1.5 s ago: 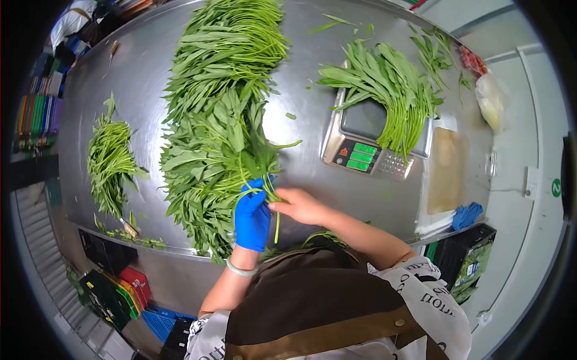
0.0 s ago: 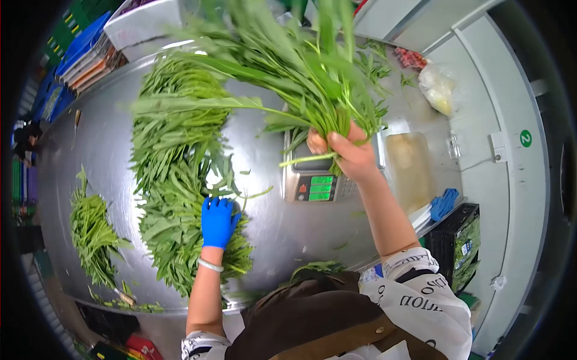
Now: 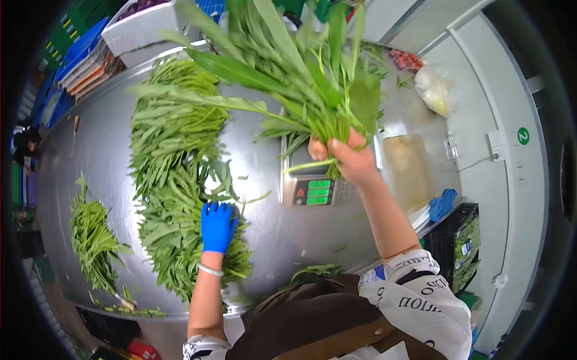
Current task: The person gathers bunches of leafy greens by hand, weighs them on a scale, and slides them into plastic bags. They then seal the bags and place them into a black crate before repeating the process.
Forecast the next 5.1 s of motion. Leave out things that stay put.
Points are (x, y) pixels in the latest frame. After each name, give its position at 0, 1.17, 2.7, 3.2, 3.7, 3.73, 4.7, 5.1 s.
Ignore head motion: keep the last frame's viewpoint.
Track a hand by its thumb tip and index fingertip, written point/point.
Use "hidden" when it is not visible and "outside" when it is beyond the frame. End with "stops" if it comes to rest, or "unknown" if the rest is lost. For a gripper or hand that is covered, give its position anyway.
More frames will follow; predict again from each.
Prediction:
large bunch of leafy greens: hidden (336, 126) (345, 126) (345, 126) (341, 125) (340, 124) (326, 125) (324, 124)
handful of leafy greens: (302, 81) (354, 131) hidden hidden hidden hidden hidden hidden
translucent tan wrapping sheet: (408, 171) (408, 171) (408, 171) (404, 179) (395, 193) stops
left hand: (236, 220)/(231, 207) (284, 255)/(285, 248) (296, 238)/(295, 232) (319, 197)/(313, 192) (331, 135)/(328, 138) (327, 137)/(326, 141) (317, 142)/(310, 131) (305, 117)/(298, 113)
right hand: (330, 141)/(316, 137) (367, 153)/(368, 154) (383, 217)/(386, 203) (391, 210)/(392, 199) (371, 137)/(362, 140) (371, 137)/(365, 138) (304, 117)/(307, 114) (311, 118)/(310, 112)

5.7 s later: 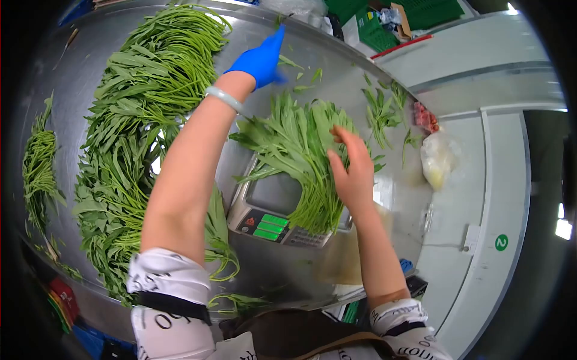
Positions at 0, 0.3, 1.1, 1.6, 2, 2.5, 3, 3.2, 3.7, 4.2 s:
large bunch of leafy greens: (311, 157) (311, 157) (311, 157) (311, 157) (327, 165) (410, 215) (364, 237) (364, 237) (365, 236) (367, 268)
translucent tan wrapping sheet: (347, 252) (347, 252) (347, 252) (347, 252) (347, 252) (347, 252) (347, 252) (351, 253) (356, 256) (359, 269)
left hand: (284, 59)/(282, 37) (240, 83)/(239, 76) (232, 124)/(228, 126) (247, 280)/(247, 281) (319, 173)/(304, 175) (401, 252)/(397, 236) (336, 261)/(328, 254) (317, 261)/(313, 254) (333, 256)/(331, 253) (339, 273)/(340, 268)
right hand: (333, 155)/(337, 135) (289, 163)/(292, 153) (292, 151)/(294, 143) (368, 212)/(379, 192) (361, 194)/(335, 183) (396, 257)/(400, 242) (372, 268)/(371, 261) (371, 268)/(373, 263) (387, 260)/(386, 256) (349, 293)/(349, 291)

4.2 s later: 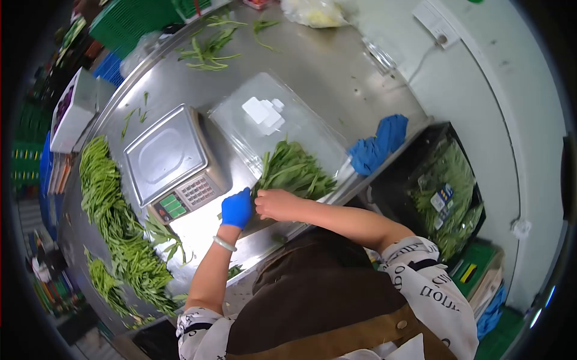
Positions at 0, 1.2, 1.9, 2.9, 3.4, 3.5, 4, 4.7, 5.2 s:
large bunch of leafy greens: (290, 173) (289, 198) (332, 169) (357, 218) (341, 220) (340, 215) (307, 205) (291, 223) (284, 227)
translucent tan wrapping sheet: (287, 180) (281, 200) (329, 167) (353, 219) (339, 217) (335, 209) (305, 192) (272, 198) (273, 205)
clear plastic bag: hidden hidden (277, 161) (292, 147) (296, 160) (292, 163) (302, 154) (274, 183) (271, 214)
left hand: (249, 201)/(247, 196) (271, 232)/(259, 204) (276, 190)/(274, 181) (298, 166)/(300, 163) (316, 170)/(319, 165) (336, 185)/(339, 178) (280, 160)/(269, 152) (238, 208)/(272, 201) (258, 261)/(274, 258)
right hand: (265, 218)/(267, 214) (311, 189)/(307, 185) (328, 165)/(335, 134) (360, 192)/(349, 198) (334, 181)/(324, 190) (334, 174)/(322, 180) (313, 160)/(310, 160) (307, 194)/(314, 195) (316, 254)/(326, 256)

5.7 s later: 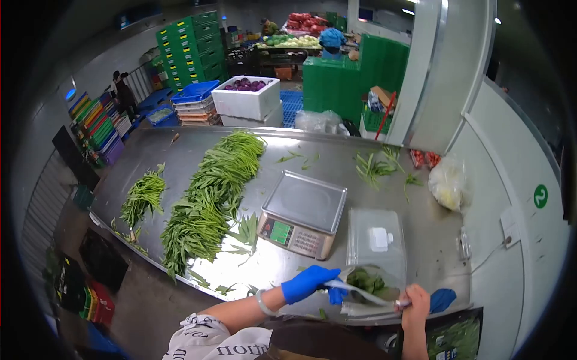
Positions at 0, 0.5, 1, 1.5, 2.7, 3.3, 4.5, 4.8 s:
large bunch of leafy greens: (365, 282) (364, 286) (354, 297) (343, 309) (342, 317) (349, 315) (352, 322) (350, 322)
translucent tan wrapping sheet: (371, 283) (388, 288) (436, 268) (415, 226) (397, 268) stops
clear plastic bag: (365, 288) (357, 291) (338, 290) (347, 313) (338, 328) (343, 325) (349, 332) (346, 331)
left hand: (341, 277)/(345, 293) (346, 293)/(348, 307) (354, 295)/(350, 311) (334, 317)/(327, 334) (294, 357)/(290, 358) outside/(297, 352) (293, 346)/(282, 332) (318, 357)/(334, 350)
right hand: (410, 288)/(410, 300) (405, 278)/(409, 282) (493, 278)/(489, 276) (412, 281)/(408, 268) (356, 332)/(357, 320) outside outside outside

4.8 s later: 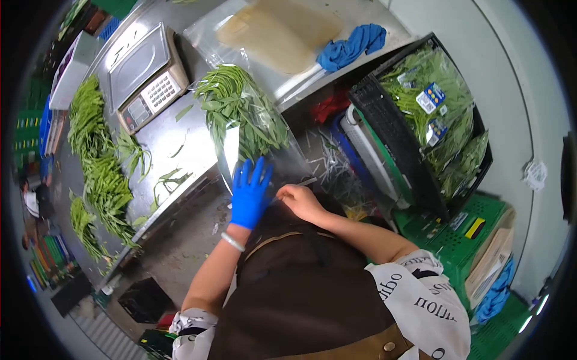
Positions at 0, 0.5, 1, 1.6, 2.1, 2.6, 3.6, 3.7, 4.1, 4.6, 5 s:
large bunch of leafy greens: (240, 115) (250, 113) (251, 105) (243, 99) (241, 102) (242, 102) (233, 116) (231, 115) (227, 116) stops
clear plastic bag: (247, 130) (257, 124) (260, 117) (258, 115) (254, 118) (252, 117) (243, 135) (242, 134) (237, 133) stops
left hand: (262, 187)/(266, 166) (275, 180)/(281, 170) (285, 178)/(293, 167) (267, 106)/(274, 93) (264, 108)/(272, 94) (261, 110)/(270, 95) (236, 198)/(245, 196) (237, 199)/(246, 196) (232, 201)/(238, 198) (231, 202)/(236, 197) (255, 193)/(256, 179)
right hand: (284, 196)/(280, 194) (282, 170)/(292, 144) (290, 126)/(291, 124) (283, 132)/(284, 127) (283, 128)/(287, 126) (294, 160)/(294, 161) (255, 220)/(256, 216) (265, 219)/(265, 216) (245, 217)/(249, 215) (255, 223)/(258, 218) (287, 207)/(284, 198)

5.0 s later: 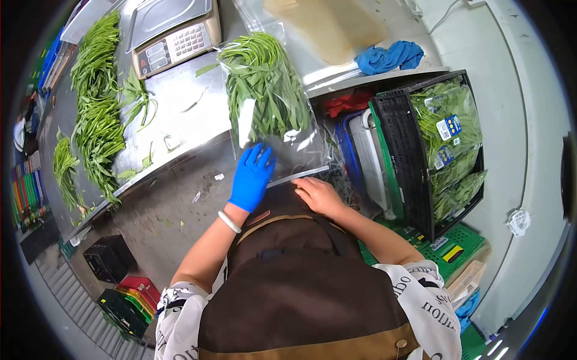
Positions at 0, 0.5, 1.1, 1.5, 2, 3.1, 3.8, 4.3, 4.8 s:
large bunch of leafy greens: (264, 88) (265, 85) (257, 75) (264, 72) (265, 86) (262, 85) (259, 88) (253, 86) (252, 82)
clear plastic bag: (271, 106) (268, 99) (261, 88) (270, 94) (271, 106) (267, 107) (263, 97) (255, 91) (252, 85)
left hand: (268, 171)/(274, 157) (272, 173)/(279, 160) (273, 160)/(275, 142) (257, 102)/(257, 92) (256, 172)/(262, 170) (242, 176)/(252, 174) (225, 154)/(230, 145) (223, 130)/(228, 141) (221, 118)/(225, 106)
right hand: (298, 192)/(296, 182) (264, 128)/(265, 109) (257, 97)/(258, 92) (266, 109)/(268, 106) (308, 195)/(310, 191) (294, 200)/(295, 195) (308, 131)/(311, 130) (268, 113)/(269, 108) (276, 140)/(263, 114)

